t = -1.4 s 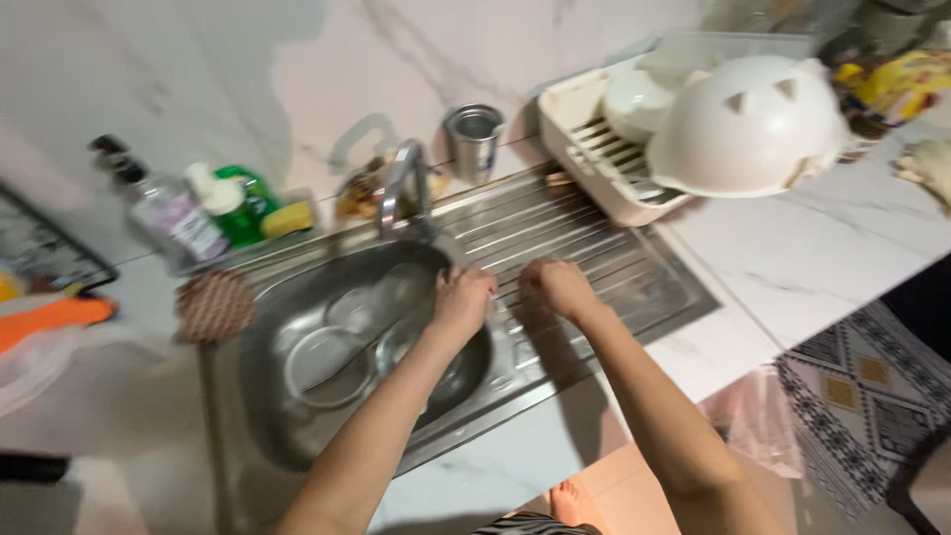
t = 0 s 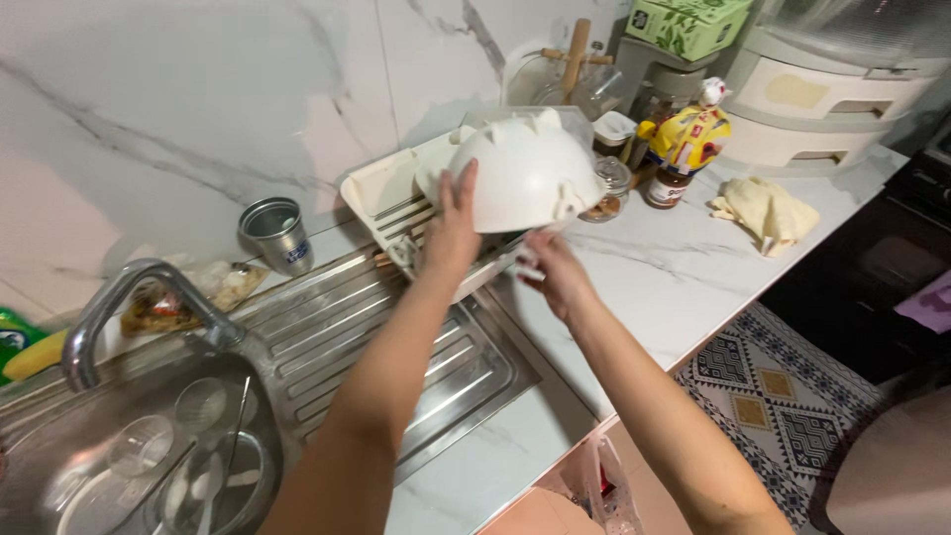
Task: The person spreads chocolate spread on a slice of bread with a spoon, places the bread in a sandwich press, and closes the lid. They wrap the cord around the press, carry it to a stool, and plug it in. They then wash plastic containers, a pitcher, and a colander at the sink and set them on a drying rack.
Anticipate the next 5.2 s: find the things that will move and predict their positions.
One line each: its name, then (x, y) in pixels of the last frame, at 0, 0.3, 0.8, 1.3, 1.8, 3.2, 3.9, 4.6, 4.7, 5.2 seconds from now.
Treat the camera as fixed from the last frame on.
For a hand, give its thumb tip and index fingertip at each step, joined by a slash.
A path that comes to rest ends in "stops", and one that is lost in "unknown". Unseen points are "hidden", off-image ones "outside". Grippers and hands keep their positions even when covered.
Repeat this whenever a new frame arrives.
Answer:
white and grey colander bowl: (523, 174) (471, 157) (382, 139) (418, 136) (681, 195) (645, 228) stops
clear rectangular plastic container: (532, 122) (532, 122) (532, 122) (532, 122) (532, 122) (516, 137) (499, 120) (606, 179) (610, 190) (609, 190)
left hand: (465, 227)/(468, 158) (420, 219)/(400, 147) (349, 198)/(301, 175) (400, 209)/(409, 210) (599, 242)/(568, 217) (497, 208)/(485, 203) (498, 188)/(499, 186) (629, 198)/(583, 185) (623, 218)/(584, 199) (551, 206)/(557, 166)
right hand: (530, 237)/(531, 235) (503, 258)/(528, 236) (476, 252)/(479, 240) (520, 170)/(547, 164) (670, 270)/(662, 267) (521, 170)/(522, 118) (543, 162)/(543, 103) (608, 272)/(672, 233) (610, 281)/(648, 244) (614, 266)/(623, 238)

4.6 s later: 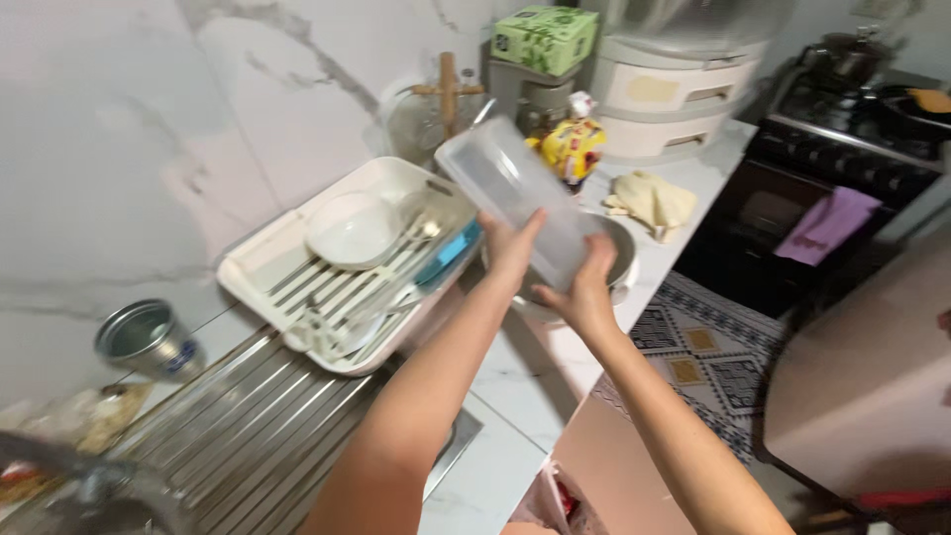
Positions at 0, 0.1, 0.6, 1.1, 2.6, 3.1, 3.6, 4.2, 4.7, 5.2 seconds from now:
blue ice cube tray: (449, 253) (449, 253) (434, 255) (479, 179) (568, 196) (585, 219) stops
clear rectangular plastic lid: (389, 285) (389, 285) (389, 285) (389, 285) (389, 285) (399, 285) (398, 247) (511, 179) (533, 209) (533, 209)
small round white lid: (357, 333) (357, 333) (357, 333) (357, 333) (357, 333) (357, 333) (357, 333) (357, 333) (357, 333) (409, 291)
left hand: (544, 213)/(499, 206) (543, 231)/(503, 218) (471, 234)/(467, 194) (452, 179)/(456, 164) (521, 259)/(519, 226) (431, 304)/(410, 285) (384, 277)/(380, 262) (532, 269)/(497, 225) (467, 298)/(450, 263) (378, 332)/(375, 318)
right hand: (541, 288)/(592, 239) (545, 295)/(572, 252) (546, 279)/(549, 250) (521, 223)/(534, 208) (557, 217)/(572, 173) (435, 287)/(420, 256) (450, 258)/(448, 242) (527, 215)/(567, 176) (451, 259)/(444, 239) (386, 312)/(392, 305)

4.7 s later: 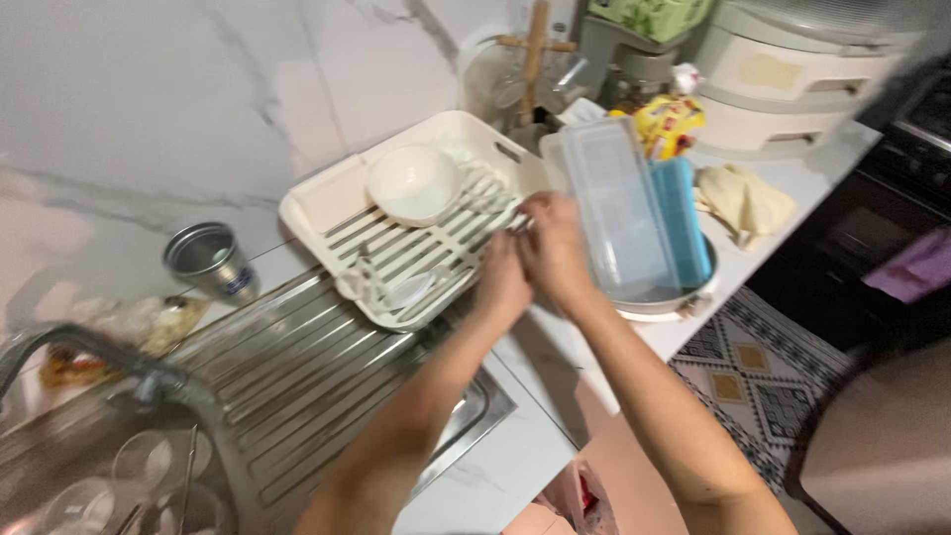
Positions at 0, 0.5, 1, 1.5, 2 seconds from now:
small round white lid: (412, 290) (472, 259) (531, 229) (668, 262) (666, 274)
left hand: (529, 275)/(518, 237) (433, 290)/(432, 276) (510, 224)/(506, 209) (625, 278)/(626, 258) (553, 262)/(556, 243)
right hand: (525, 234)/(523, 212) (440, 271)/(446, 264) (561, 196)/(573, 165) (673, 279)/(673, 251) (558, 224)/(556, 209)

